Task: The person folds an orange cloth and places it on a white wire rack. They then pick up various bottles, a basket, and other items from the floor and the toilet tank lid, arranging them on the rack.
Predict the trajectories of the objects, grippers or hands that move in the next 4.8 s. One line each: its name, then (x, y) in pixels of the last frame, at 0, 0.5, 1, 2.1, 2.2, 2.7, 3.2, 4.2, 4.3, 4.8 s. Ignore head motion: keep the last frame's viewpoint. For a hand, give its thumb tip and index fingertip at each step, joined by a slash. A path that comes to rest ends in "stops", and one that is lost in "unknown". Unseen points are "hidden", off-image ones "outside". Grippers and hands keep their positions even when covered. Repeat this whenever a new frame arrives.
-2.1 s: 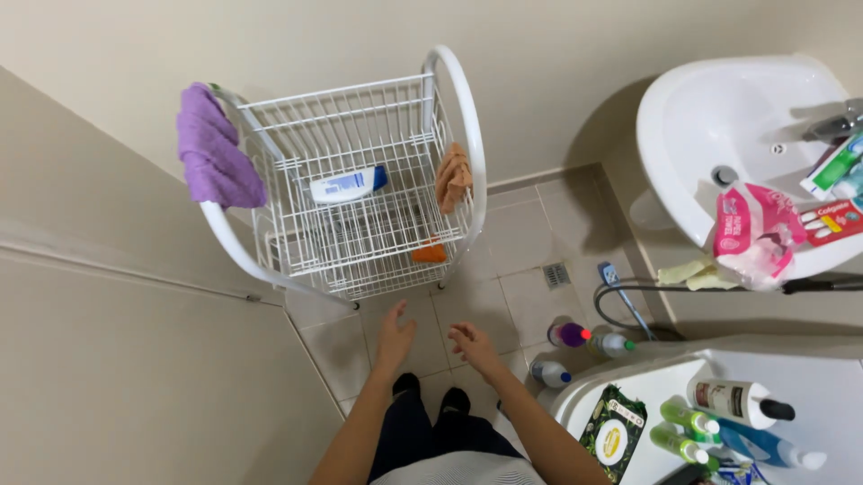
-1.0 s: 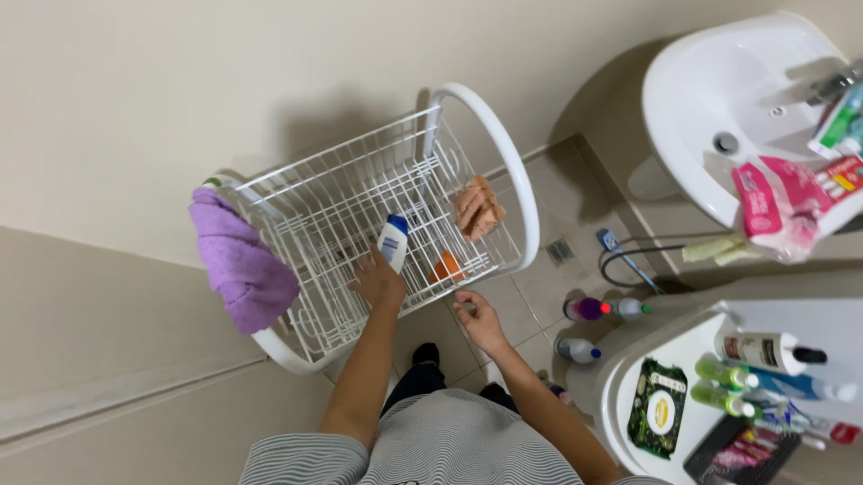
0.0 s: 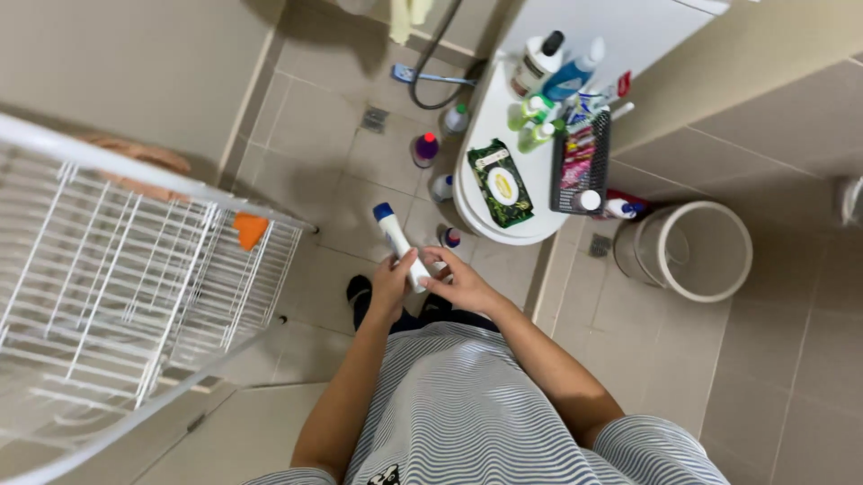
white shampoo bottle with blue cap: (402, 247) (540, 253) (591, 215) (575, 101) stops
left hand: (411, 252)/(414, 251) (548, 255)/(548, 271) (543, 253)/(540, 258) (532, 242)/(529, 242) (531, 242)/(527, 244) (543, 243)/(543, 253) (589, 244)/(582, 265) (684, 203)/(680, 215) (695, 193)/(691, 206) (732, 144)/(726, 153)
right hand: (423, 283)/(422, 250) (564, 264)/(572, 247) (603, 209)/(615, 202) (585, 199)/(609, 187) (590, 203)/(611, 190) (602, 249)/(612, 240) (646, 263)/(650, 256) (727, 228)/(722, 227) (735, 216)/(728, 215) (775, 164)/(773, 160)

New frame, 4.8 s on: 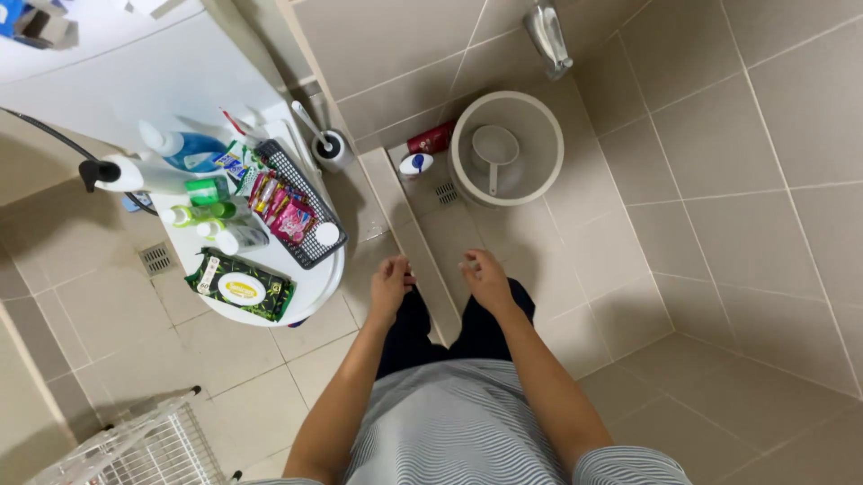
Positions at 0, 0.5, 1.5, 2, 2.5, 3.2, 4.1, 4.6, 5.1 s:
beige plastic bucket: (506, 148) (506, 148) (485, 168) (480, 152) (454, 170) stops
white body wash bottle with blue pump: (415, 164) (415, 164) (415, 164) (415, 164) (415, 164) (415, 164) (400, 233) (418, 239) (446, 253)
red shampoo bottle with black pump: (431, 139) (431, 139) (431, 139) (431, 139) (431, 139) (431, 139) (418, 210) (432, 220) (443, 209)
left hand: (402, 258)/(409, 262) (423, 232)/(421, 233) (430, 228)/(425, 221) (408, 238)/(403, 235) (407, 236)/(398, 229) (408, 222)/(388, 208) (403, 234)/(396, 224) (419, 245)/(413, 235) (443, 254)/(437, 244)
right hand: (461, 266)/(467, 253) (453, 226)/(446, 210) (463, 215)/(457, 209) (493, 227)/(488, 215) (449, 236)/(449, 227) (449, 197)/(460, 181) (463, 208)/(464, 212) (485, 239)/(484, 239) (476, 239)/(479, 246)

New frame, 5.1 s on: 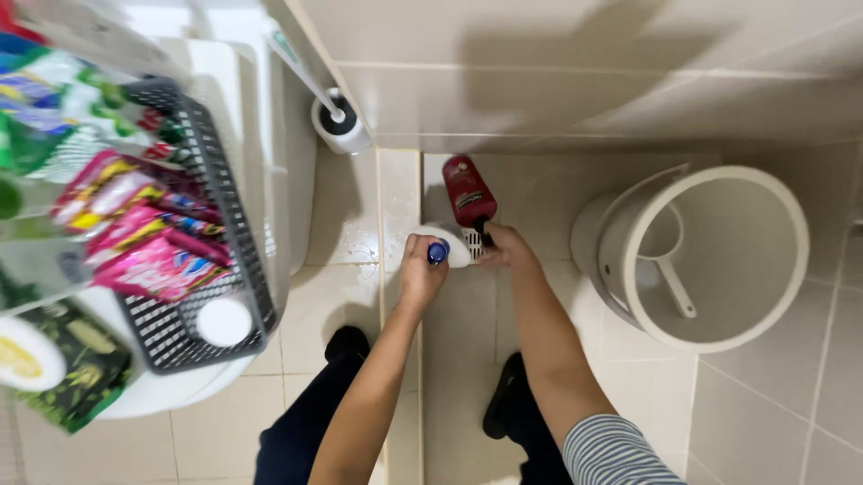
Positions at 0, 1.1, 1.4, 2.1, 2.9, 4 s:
white body wash bottle with blue pump: (442, 247) outside outside hidden hidden hidden
left hand: (443, 259)/(438, 243) outside outside outside unknown
right hand: (482, 225)/(481, 234) outside outside outside unknown

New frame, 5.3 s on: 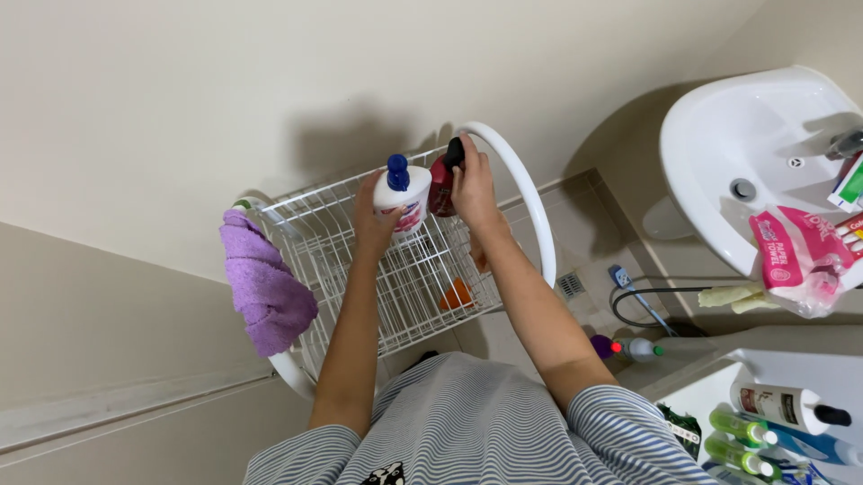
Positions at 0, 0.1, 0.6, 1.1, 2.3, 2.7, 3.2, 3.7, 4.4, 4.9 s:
white body wash bottle with blue pump: (402, 197) (397, 195) (396, 196) (392, 199) (452, 198) stops
red shampoo bottle with black pump: (444, 183) (442, 183) (438, 186) (436, 182) (501, 176) stops
white bottle with black pump: (779, 406) (779, 406) (779, 406) (779, 406) (779, 406) (779, 406) (779, 406) (779, 406) (779, 406) (807, 445)
blue bottle with white pump: (809, 446) (809, 446) (809, 446) (809, 446) (809, 446) (809, 446) (809, 446) (809, 446) (809, 446) (851, 478)
left hand: (405, 210)/(379, 170) (399, 210)/(357, 177) (400, 216)/(363, 202) (396, 217)/(362, 213) (572, 403)/(569, 388) outside outside outside (814, 463)/(826, 445) (806, 452)/(813, 442)
right hand: (456, 167)/(460, 135) (456, 180)/(467, 144) (436, 155)/(468, 135) (453, 164)/(464, 139) (615, 443)/(617, 432) outside outside outside outside (827, 470)/(837, 465)

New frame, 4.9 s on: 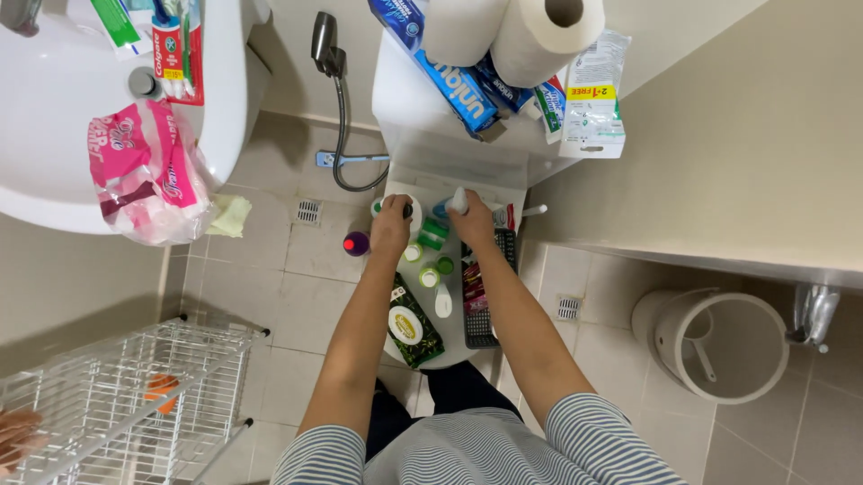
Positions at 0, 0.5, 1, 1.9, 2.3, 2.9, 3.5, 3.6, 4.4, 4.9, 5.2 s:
white bottle with black pump: (402, 213) (358, 228) (288, 322) outside outside outside outside outside outside outside outside
blue bottle with white pump: (452, 207) (439, 209) (356, 271) outside outside outside outside outside outside outside outside
left hand: (409, 218)/(408, 202) (357, 226)/(347, 212) (286, 316)/(266, 308) outside outside outside outside outside outside outside outside
right hand: (448, 208)/(462, 187) (445, 211)/(448, 187) (385, 252)/(382, 226) outside outside outside outside outside outside outside outside

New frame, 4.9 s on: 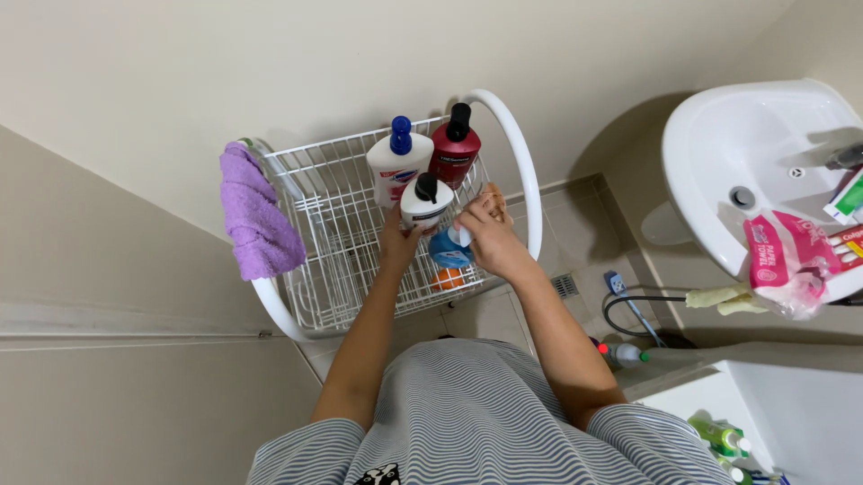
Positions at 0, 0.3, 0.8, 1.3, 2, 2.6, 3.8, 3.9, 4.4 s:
white bottle with black pump: (426, 203) (454, 194) (461, 190) (461, 192) (468, 183) (465, 207) stops
blue bottle with white pump: (452, 247) (450, 247) (420, 233) (416, 223) (418, 208) (419, 232) stops
left hand: (422, 226)/(400, 199) (437, 217)/(424, 193) (426, 247)/(407, 222) (416, 241)/(398, 218) (416, 228)/(400, 205) (415, 226)/(386, 203) (585, 415)/(585, 393) (604, 443)/(605, 420) outside
right hand: (479, 238)/(457, 226) (475, 245)/(453, 231) (439, 237)/(424, 220) (433, 206)/(491, 182) (441, 198)/(487, 162) (467, 234)/(489, 200) (631, 432)/(628, 422) (655, 457)/(651, 447) outside

